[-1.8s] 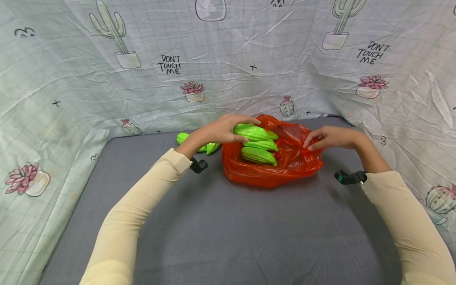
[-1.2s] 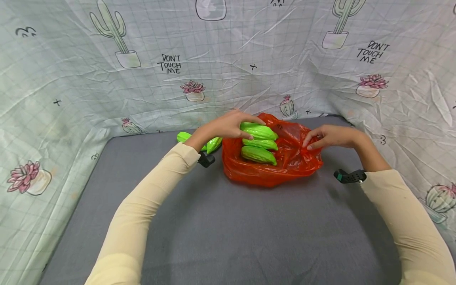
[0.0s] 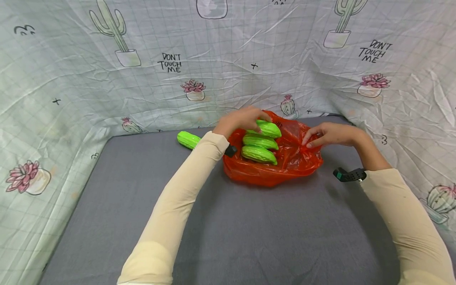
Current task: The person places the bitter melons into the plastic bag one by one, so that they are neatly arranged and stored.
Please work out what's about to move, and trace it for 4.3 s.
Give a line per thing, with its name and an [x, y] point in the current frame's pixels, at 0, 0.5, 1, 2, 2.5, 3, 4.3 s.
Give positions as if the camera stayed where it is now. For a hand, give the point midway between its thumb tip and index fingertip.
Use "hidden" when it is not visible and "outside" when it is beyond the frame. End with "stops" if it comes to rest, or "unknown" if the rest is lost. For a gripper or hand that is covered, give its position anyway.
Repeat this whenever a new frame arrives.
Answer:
left hand: [266, 128] [267, 132] [266, 133] [241, 123] [205, 131] [195, 136] [193, 143]
right hand: [305, 146] [305, 148] [305, 148] [308, 149] [307, 151] [307, 153] [308, 155]

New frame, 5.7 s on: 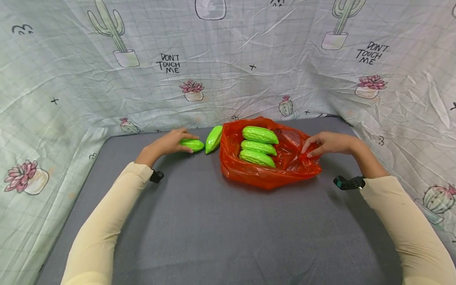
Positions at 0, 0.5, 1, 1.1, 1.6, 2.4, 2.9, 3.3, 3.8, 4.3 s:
green bitter melon: [191, 145] [190, 144] [191, 143] [192, 143] [193, 143] [194, 142] [197, 142] [200, 141] [203, 139] [208, 136]
left hand: [194, 146] [194, 144] [194, 142] [195, 142] [197, 143] [198, 145] [200, 146] [204, 144] [207, 141] [211, 139]

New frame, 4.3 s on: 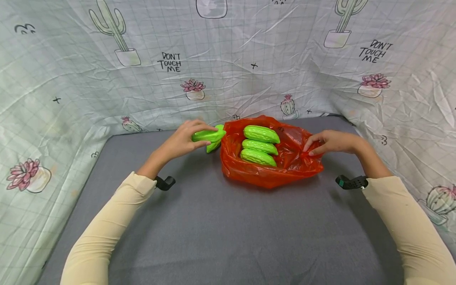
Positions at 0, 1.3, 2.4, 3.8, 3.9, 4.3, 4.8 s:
green bitter melon: [209, 135] [232, 134] [245, 136] [253, 134] [253, 134] [257, 133] [264, 135]
left hand: [212, 138] [237, 136] [249, 139] [257, 137] [257, 137] [261, 135] [267, 138]

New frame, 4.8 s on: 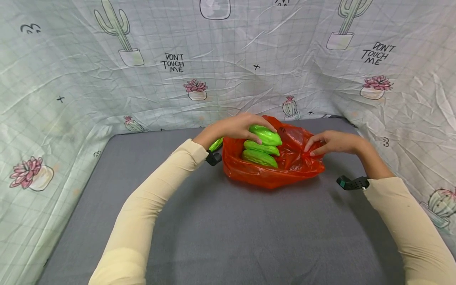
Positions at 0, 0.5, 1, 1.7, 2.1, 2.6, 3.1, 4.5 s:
green bitter melon: [266, 135] [275, 140] [277, 145] [286, 157] stops
left hand: [269, 138] [276, 143] [278, 150] [289, 161] [288, 156] [242, 121] [209, 130] [210, 143]

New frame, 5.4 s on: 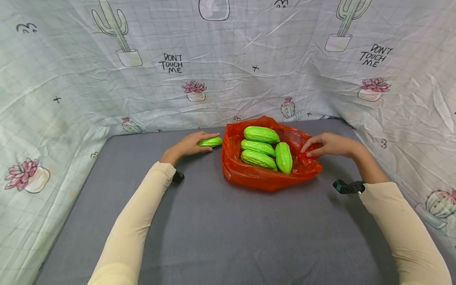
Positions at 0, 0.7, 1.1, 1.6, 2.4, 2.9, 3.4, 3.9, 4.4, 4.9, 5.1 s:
green bitter melon: [209, 142] [208, 125] [209, 125] [211, 125] [219, 125] [229, 128] [234, 130] [242, 131] [251, 133] [259, 135] [259, 136]
left hand: [214, 142] [213, 122] [213, 121] [215, 122] [223, 125] [233, 128] [240, 131] [248, 132] [257, 134] [265, 138] [265, 139]

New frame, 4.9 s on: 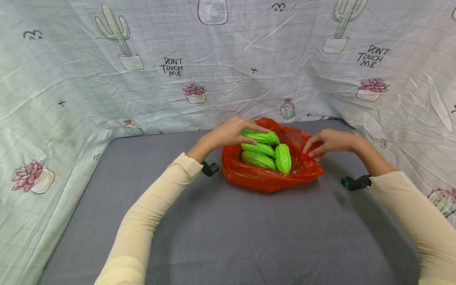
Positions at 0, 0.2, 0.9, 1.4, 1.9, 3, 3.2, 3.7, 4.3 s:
green bitter melon: [257, 135] [258, 136] [259, 138] [260, 140] [260, 142] [263, 141] [264, 142] [267, 141] [267, 147]
left hand: [263, 139] [264, 139] [263, 140] [265, 142] [264, 144] [267, 144] [267, 145] [271, 145] [269, 151]

